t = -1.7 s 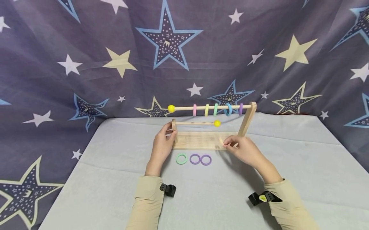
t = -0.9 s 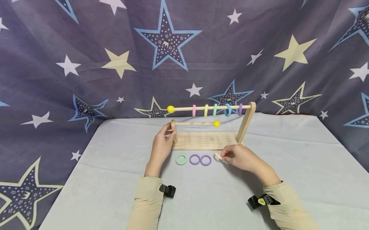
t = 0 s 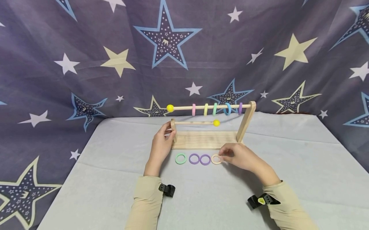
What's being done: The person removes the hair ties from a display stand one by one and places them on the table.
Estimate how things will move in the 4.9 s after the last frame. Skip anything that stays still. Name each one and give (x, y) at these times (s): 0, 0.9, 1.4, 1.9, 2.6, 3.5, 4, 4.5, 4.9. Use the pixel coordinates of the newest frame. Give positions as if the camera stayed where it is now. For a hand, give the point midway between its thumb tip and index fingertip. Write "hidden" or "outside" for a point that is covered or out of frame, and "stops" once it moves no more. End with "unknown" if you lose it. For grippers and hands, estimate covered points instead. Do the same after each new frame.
right hand: (216, 156) (234, 128) (246, 123) (250, 122) (242, 121) (239, 122) stops

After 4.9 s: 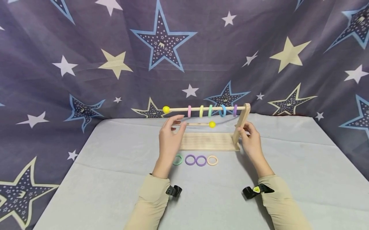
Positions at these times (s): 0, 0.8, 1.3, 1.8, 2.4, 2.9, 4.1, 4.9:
pink hair tie: (189, 111) (189, 111) (185, 111) (182, 111) (177, 111) (172, 112) (162, 111) (163, 114)
left hand: (181, 119) (184, 115) (181, 115) (177, 115) (172, 115) (168, 116) (160, 116) (163, 117)

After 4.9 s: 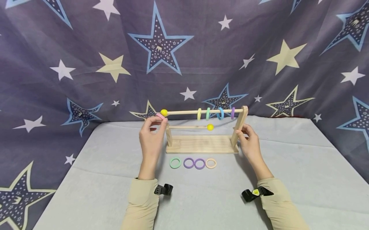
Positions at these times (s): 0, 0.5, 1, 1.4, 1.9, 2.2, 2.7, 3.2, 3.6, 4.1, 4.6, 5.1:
pink hair tie: (161, 117) (169, 118) (180, 124) (189, 131) (198, 135) (202, 137) (210, 145) (217, 152) (223, 157) (224, 160) stops
left hand: (161, 119) (167, 121) (178, 128) (186, 134) (195, 138) (197, 141) (205, 148) (212, 155) (218, 159) (219, 163) stops

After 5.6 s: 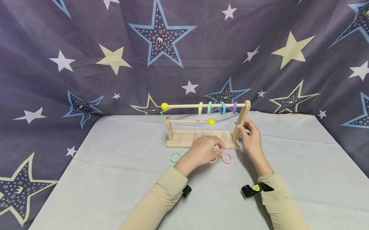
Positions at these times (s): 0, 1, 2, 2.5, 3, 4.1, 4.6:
pale yellow hair tie: (201, 108) (201, 108) (200, 108) (200, 108) (198, 107) (186, 109) (178, 109)
left hand: (220, 149) (205, 128) (194, 113) (195, 112) (194, 111) (181, 113) (172, 114)

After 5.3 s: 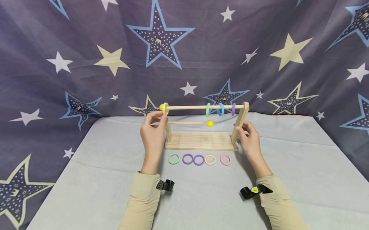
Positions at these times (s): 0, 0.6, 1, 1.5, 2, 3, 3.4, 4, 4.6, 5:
pale yellow hair tie: (165, 109) (161, 109) (158, 108) (158, 109) (158, 110) (163, 113) (169, 117) (181, 127) (194, 132) (198, 135)
left hand: (161, 114) (156, 113) (154, 113) (155, 113) (155, 115) (160, 119) (165, 122) (176, 130) (188, 137) (193, 140)

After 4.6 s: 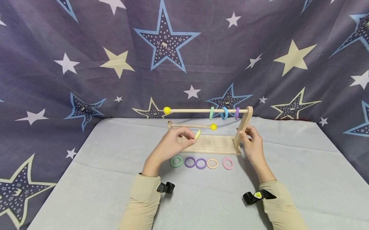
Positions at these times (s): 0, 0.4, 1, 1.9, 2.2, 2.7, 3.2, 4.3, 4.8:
pale yellow hair tie: (197, 135) (202, 138) (209, 144) (221, 154) (225, 159) (227, 162) (228, 167) (231, 172) (232, 175)
left hand: (192, 140) (196, 143) (202, 147) (214, 157) (216, 160) (217, 163) (219, 168) (223, 173) (224, 177)

